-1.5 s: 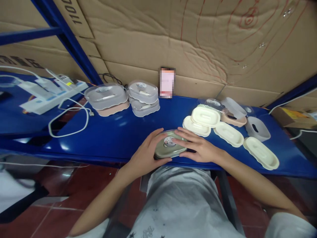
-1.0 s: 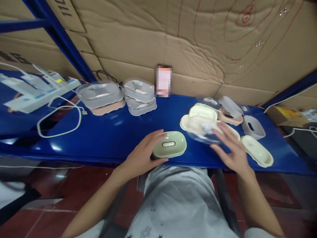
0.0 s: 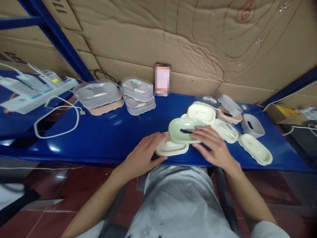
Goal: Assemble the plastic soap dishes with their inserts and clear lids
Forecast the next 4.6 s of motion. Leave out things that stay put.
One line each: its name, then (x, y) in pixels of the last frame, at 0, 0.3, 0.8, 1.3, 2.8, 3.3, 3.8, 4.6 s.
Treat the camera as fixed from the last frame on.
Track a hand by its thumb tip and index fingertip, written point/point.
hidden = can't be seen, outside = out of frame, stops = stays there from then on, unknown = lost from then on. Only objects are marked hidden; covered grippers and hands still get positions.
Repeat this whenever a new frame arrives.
green soap dish insert: (187, 130) (214, 97) (222, 95) stops
cream soap dish base: (172, 147) (174, 143) (211, 108) (227, 93) (245, 96) stops
clear soap dish lid: (137, 86) (137, 86) (137, 86) (142, 87) (170, 108) (182, 103) (181, 106) (179, 110)
grey soap dish insert: (137, 91) (137, 91) (137, 91) (143, 93) (169, 125) (172, 131) (189, 97) (183, 98)
cream soap dish base: hidden hidden hidden hidden (166, 135) (170, 133) (173, 131) (193, 103)
clear soap dish lid: (140, 103) (140, 103) (140, 103) (140, 103) (140, 103) (140, 103) (140, 103) (153, 102)
grey soap dish insert: (140, 107) (140, 107) (140, 107) (140, 107) (140, 107) (140, 107) (140, 107) (154, 107)
left hand: (165, 156)/(169, 135) (165, 155)/(171, 144) (193, 118)/(196, 114) (146, 97)/(144, 79) (174, 111)/(170, 106) (183, 101)/(182, 97) (182, 116)/(176, 113) (158, 110)/(156, 98)
right hand: (196, 143)/(190, 134) (217, 105)/(217, 97) (204, 119)/(198, 111) (228, 103)/(231, 95) (175, 135)/(170, 130) (172, 141)/(172, 137) (191, 108)/(185, 102) (196, 111)/(190, 106)

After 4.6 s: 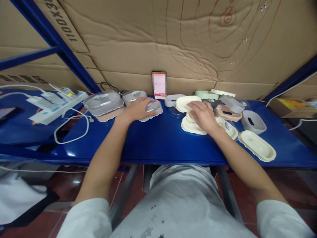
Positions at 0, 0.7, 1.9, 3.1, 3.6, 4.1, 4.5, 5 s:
clear soap dish lid: (151, 106) (163, 114) (182, 98) (175, 97) stops
grey soap dish insert: (151, 110) (163, 119) (167, 128) (205, 92) stops
cream soap dish base: (150, 118) (163, 125) hidden (176, 124) (188, 88) (194, 89) stops
clear soap dish lid: (104, 100) (104, 100) (104, 100) (104, 100) (104, 100) (111, 98) (156, 115) (151, 112)
grey soap dish insert: (104, 105) (104, 105) (104, 105) (104, 105) (104, 105) (112, 104) (150, 125) (159, 128)
left hand: (156, 113)/(154, 102) (169, 108)/(170, 111) (188, 100)/(190, 90) (173, 129)/(173, 127) (165, 100)/(167, 93) (127, 107)/(124, 94) (163, 123)/(163, 110) (161, 119)/(157, 109)
right hand: (191, 111)/(185, 107) (174, 129)/(167, 119) (170, 137)/(166, 133) (183, 122)/(178, 110) (194, 98)/(190, 95) (186, 108)/(183, 101) (167, 133)/(159, 123) (164, 139)/(159, 133)

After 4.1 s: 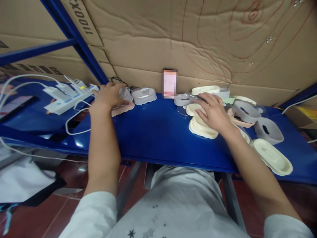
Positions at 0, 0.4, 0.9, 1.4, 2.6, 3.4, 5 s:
clear soap dish lid: (121, 93) (165, 114) (159, 111) (164, 105) (224, 92) hidden hidden
grey soap dish insert: (122, 99) (158, 124) (166, 128) (199, 104) (213, 111) stops
cream soap dish base: hidden hidden (165, 138) (165, 138) (172, 139) (241, 82) (255, 101)
left hand: (137, 103)/(134, 91) (171, 124)/(172, 110) (169, 118)/(165, 108) (172, 117)/(170, 97) (227, 100)/(235, 86) (168, 230)/(165, 233) unknown
right hand: (196, 110)/(193, 102) (175, 134)/(167, 123) (171, 139)/(166, 133) (202, 112)/(199, 108) (170, 143)/(171, 140) (242, 95)/(241, 93) (169, 148)/(163, 140)

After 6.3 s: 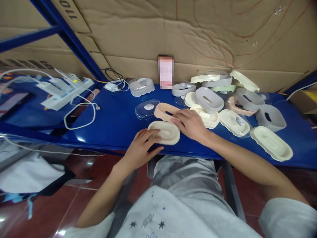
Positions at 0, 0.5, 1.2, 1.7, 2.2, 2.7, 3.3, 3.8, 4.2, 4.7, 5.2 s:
clear soap dish lid: (148, 109) (148, 109) (148, 109) (156, 103) (170, 118) (193, 135) (238, 103) (235, 102) stops
pink soap dish insert: (168, 113) (243, 100) (274, 117) (272, 114) (278, 120) stops
cream soap dish base: (164, 133) (191, 108) (247, 110) (243, 116) stops
clear soap dish lid: (142, 84) (142, 84) (142, 84) (142, 84) (142, 84) (142, 84) (142, 84) (144, 89) (155, 108) (154, 101) (148, 103)
grey soap dish insert: (142, 89) (142, 89) (142, 89) (142, 89) (142, 89) (142, 89) (142, 89) (145, 93) (155, 113) (159, 119) (168, 101)
cream soap dish base: hidden hidden hidden hidden hidden hidden hidden (148, 99) (156, 121) (163, 124) (163, 124)
left hand: (161, 146)/(163, 140) (186, 122)/(184, 119) (236, 115)/(239, 112) (168, 108)/(168, 94) (164, 125)/(166, 120) (170, 145)/(176, 137) (137, 91)/(130, 78) (145, 99)/(136, 88) (146, 118)/(150, 106) (152, 110)/(149, 100) (153, 114)/(150, 102)
right hand: (171, 120)/(171, 118) (243, 108)/(241, 103) (271, 121)/(273, 116) (264, 120)/(267, 112) (225, 133)/(224, 120) (200, 150)/(199, 129) (238, 113)/(239, 101) (208, 115)/(204, 104) (165, 127)/(159, 113) (163, 131)/(163, 128) (177, 110)/(176, 108)

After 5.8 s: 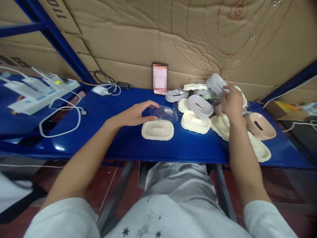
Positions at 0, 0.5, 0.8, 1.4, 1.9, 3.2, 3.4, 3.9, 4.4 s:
clear soap dish lid: (164, 114) (167, 116) (174, 123) stops
grey soap dish insert: (217, 84) (218, 86) (217, 85) (216, 86) (216, 86) (216, 103) stops
cream soap dish base: (158, 130) (158, 130) (158, 130) (155, 130) (146, 126) (171, 112) (171, 113) (169, 112) (166, 110)
cream soap dish base: (259, 148) (259, 148) (259, 148) (259, 148) (259, 148) (254, 144) (254, 144) (257, 145) (257, 145)
left hand: (158, 119)/(159, 108) (159, 120)/(162, 108) (159, 124)/(159, 118) (153, 138)/(161, 111) (141, 138)/(153, 120) (168, 123)/(172, 110) (170, 123)/(174, 111) (173, 125)/(178, 119) (192, 111)/(200, 106)
right hand: (225, 94)/(223, 88) (220, 93)/(223, 86) (218, 92)/(221, 85) (212, 94)/(219, 83) (208, 93)/(213, 82) (252, 148)/(253, 136) (252, 158)/(258, 146) (227, 120)/(227, 113) (234, 124)/(232, 116)

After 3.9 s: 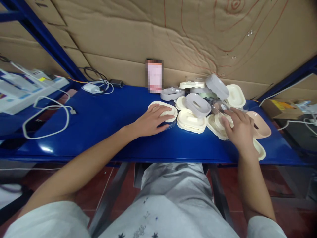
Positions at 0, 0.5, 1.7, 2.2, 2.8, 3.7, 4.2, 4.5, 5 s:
grey soap dish insert: (198, 104) (199, 104) (181, 144) (179, 144) (184, 137) (177, 146) (188, 145) stops
clear soap dish lid: (222, 108) (224, 112) (227, 123) (226, 122) (226, 122) (224, 121) (225, 124) (222, 125) (194, 140)
cream soap dish base: (163, 111) (160, 110) (160, 110) (159, 112) (176, 148) (177, 158) (189, 156) stops
left hand: (168, 125)/(173, 118) (187, 110)/(196, 105) (179, 159)/(182, 152) (151, 123)/(161, 117) (173, 162)/(182, 159) (168, 159)/(173, 146) (182, 160)/(185, 143) (184, 159)/(188, 138) (183, 160)/(187, 135)
right hand: (223, 119)/(223, 112) (229, 123)/(228, 115) (230, 125)/(233, 114) (189, 157)/(186, 145) (195, 151)/(192, 140) (226, 130)/(233, 116) (222, 133)/(229, 124) (222, 135)/(230, 126) (204, 151)/(209, 142)

